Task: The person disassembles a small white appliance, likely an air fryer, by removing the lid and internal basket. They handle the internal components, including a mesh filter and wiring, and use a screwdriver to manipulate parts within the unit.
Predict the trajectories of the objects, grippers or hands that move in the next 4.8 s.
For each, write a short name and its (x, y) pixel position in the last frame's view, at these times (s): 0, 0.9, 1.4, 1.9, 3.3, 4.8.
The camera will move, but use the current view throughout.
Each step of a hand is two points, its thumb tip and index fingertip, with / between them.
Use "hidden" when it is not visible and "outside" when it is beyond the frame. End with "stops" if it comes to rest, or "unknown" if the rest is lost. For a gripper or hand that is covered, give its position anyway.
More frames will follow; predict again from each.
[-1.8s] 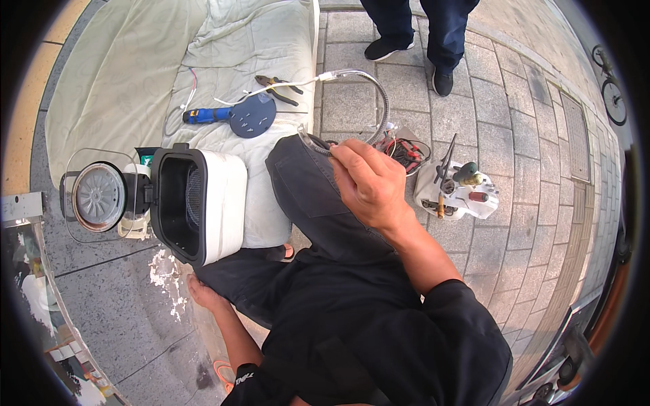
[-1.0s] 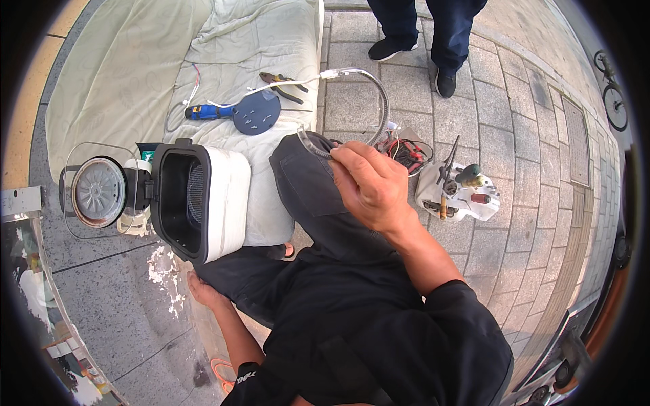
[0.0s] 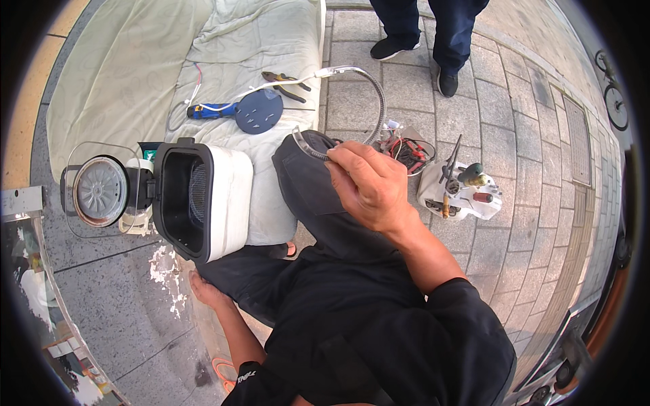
curved heating tube with white lead: (383, 103) (373, 103) (375, 106) (375, 107) (369, 95) hidden
right hand: (337, 166)/(336, 152) (330, 169)/(328, 157) (331, 173)/(328, 161) (332, 173)/(330, 162) (333, 177)/(335, 164) (355, 158)/(355, 159)

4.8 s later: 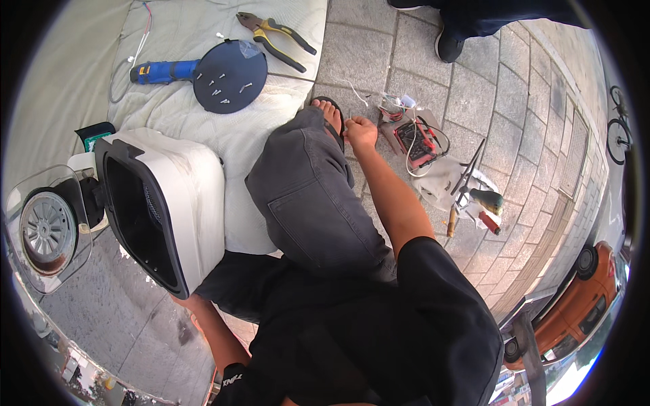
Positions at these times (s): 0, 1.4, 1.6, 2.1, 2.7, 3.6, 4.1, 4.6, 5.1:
short white wire with connector: (356, 94) (356, 58) hidden hidden hidden hidden hidden hidden (377, 60)
left hand: (172, 278)/(166, 270) (188, 277)/(187, 268) (225, 289)/(220, 271) (230, 295)/(216, 273) (239, 230)/(244, 224) (211, 242)/(218, 236) (229, 232)/(255, 214) (240, 225)/(253, 210) (237, 246)/(239, 236)
right hand: (347, 121)/(347, 121) (389, 76)/(401, 76) (409, 55)/(417, 55) outside/(404, 8) outside outside outside (354, 2)/(367, 18) (369, 82)/(371, 83)

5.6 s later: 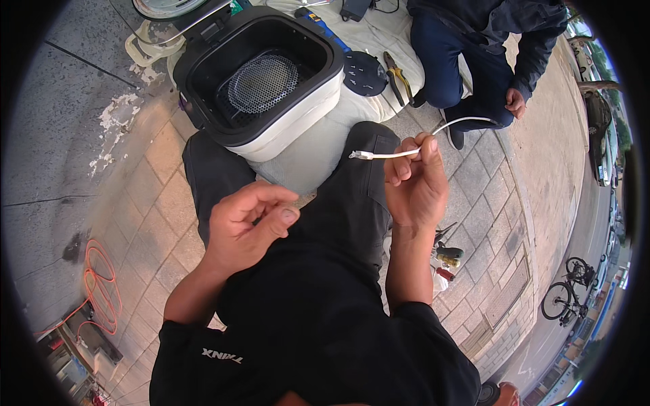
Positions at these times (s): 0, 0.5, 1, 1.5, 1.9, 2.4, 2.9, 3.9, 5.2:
short white wire with connector: (427, 140) (408, 164) (378, 179) (373, 177) (347, 197) (329, 186) (323, 191) (328, 173) (325, 179)
left hand: (283, 216)/(287, 196) (337, 182)/(347, 163) (319, 191)/(330, 167) (324, 196)/(327, 171) (328, 196)/(333, 176) (318, 195)/(335, 176) (312, 195)/(331, 184) (315, 181)/(327, 167) (327, 191)/(325, 171)
right hand: (437, 141)/(419, 142) (416, 166)/(400, 170) (397, 172)/(382, 172) (378, 169)/(360, 177) (344, 201)/(355, 188) (334, 200)/(342, 189) (329, 206)/(337, 196) (337, 183)/(329, 175) (334, 186)/(315, 181)

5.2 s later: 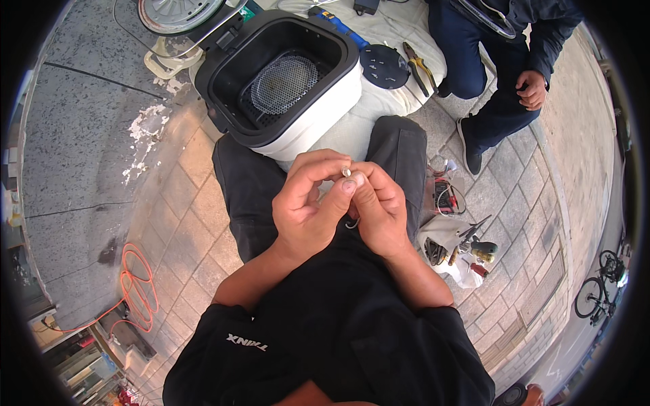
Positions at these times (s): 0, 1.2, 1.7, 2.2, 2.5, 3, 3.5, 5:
short white wire with connector: (347, 175) (344, 170) (455, 157) (425, 149) (433, 132) (392, 55) (327, 22) (412, 72)
left hand: (350, 186)/(347, 166) (343, 176)/(351, 161) (352, 199)/(359, 186) (338, 220)/(335, 205) (341, 223)/(336, 209) (342, 219)/(335, 208) (337, 217)/(333, 209) (344, 223)/(339, 206)
right hand: (357, 181)/(338, 177) (358, 186)/(341, 187) (453, 161)/(447, 162) (424, 153)/(421, 156) (434, 136)/(432, 138) (394, 61)/(394, 60) (338, 39)/(341, 38) (414, 77)/(408, 83)

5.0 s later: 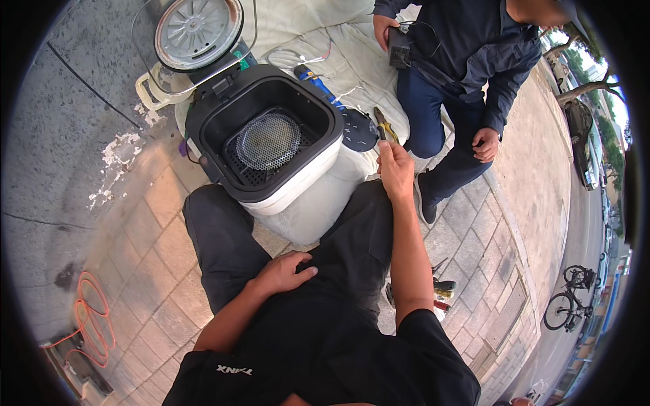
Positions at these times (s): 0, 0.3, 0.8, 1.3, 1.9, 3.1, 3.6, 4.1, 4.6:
left hand: (315, 272)/(309, 257) (316, 271)/(310, 256) (315, 271)/(309, 257) (314, 270)/(308, 258) (315, 269)/(309, 258) (313, 269)/(308, 257) (307, 269)/(306, 254) (294, 264)/(294, 253) (298, 269)/(299, 254)
right hand: (384, 143)/(377, 148) (381, 143)/(376, 146) (379, 146)/(376, 148) (378, 147)/(376, 149) (380, 148)/(378, 150) (386, 146)/(381, 147) (496, 149)/(518, 146) (397, 157)/(404, 124) (381, 178)/(387, 151)

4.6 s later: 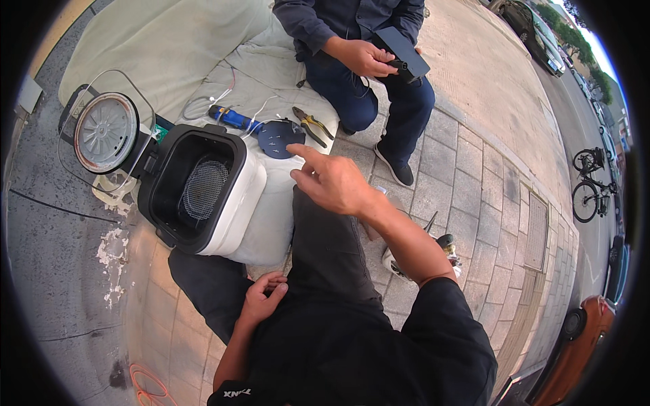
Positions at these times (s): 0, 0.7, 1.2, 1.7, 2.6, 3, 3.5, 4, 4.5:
right hand: (299, 177)/(295, 150) (304, 189)/(303, 173) (314, 192)/(309, 192) (306, 189)/(307, 191) (304, 190)/(308, 193) (305, 189)/(307, 193) (305, 189)/(307, 192) (314, 179)/(313, 182) (371, 59)/(379, 36)

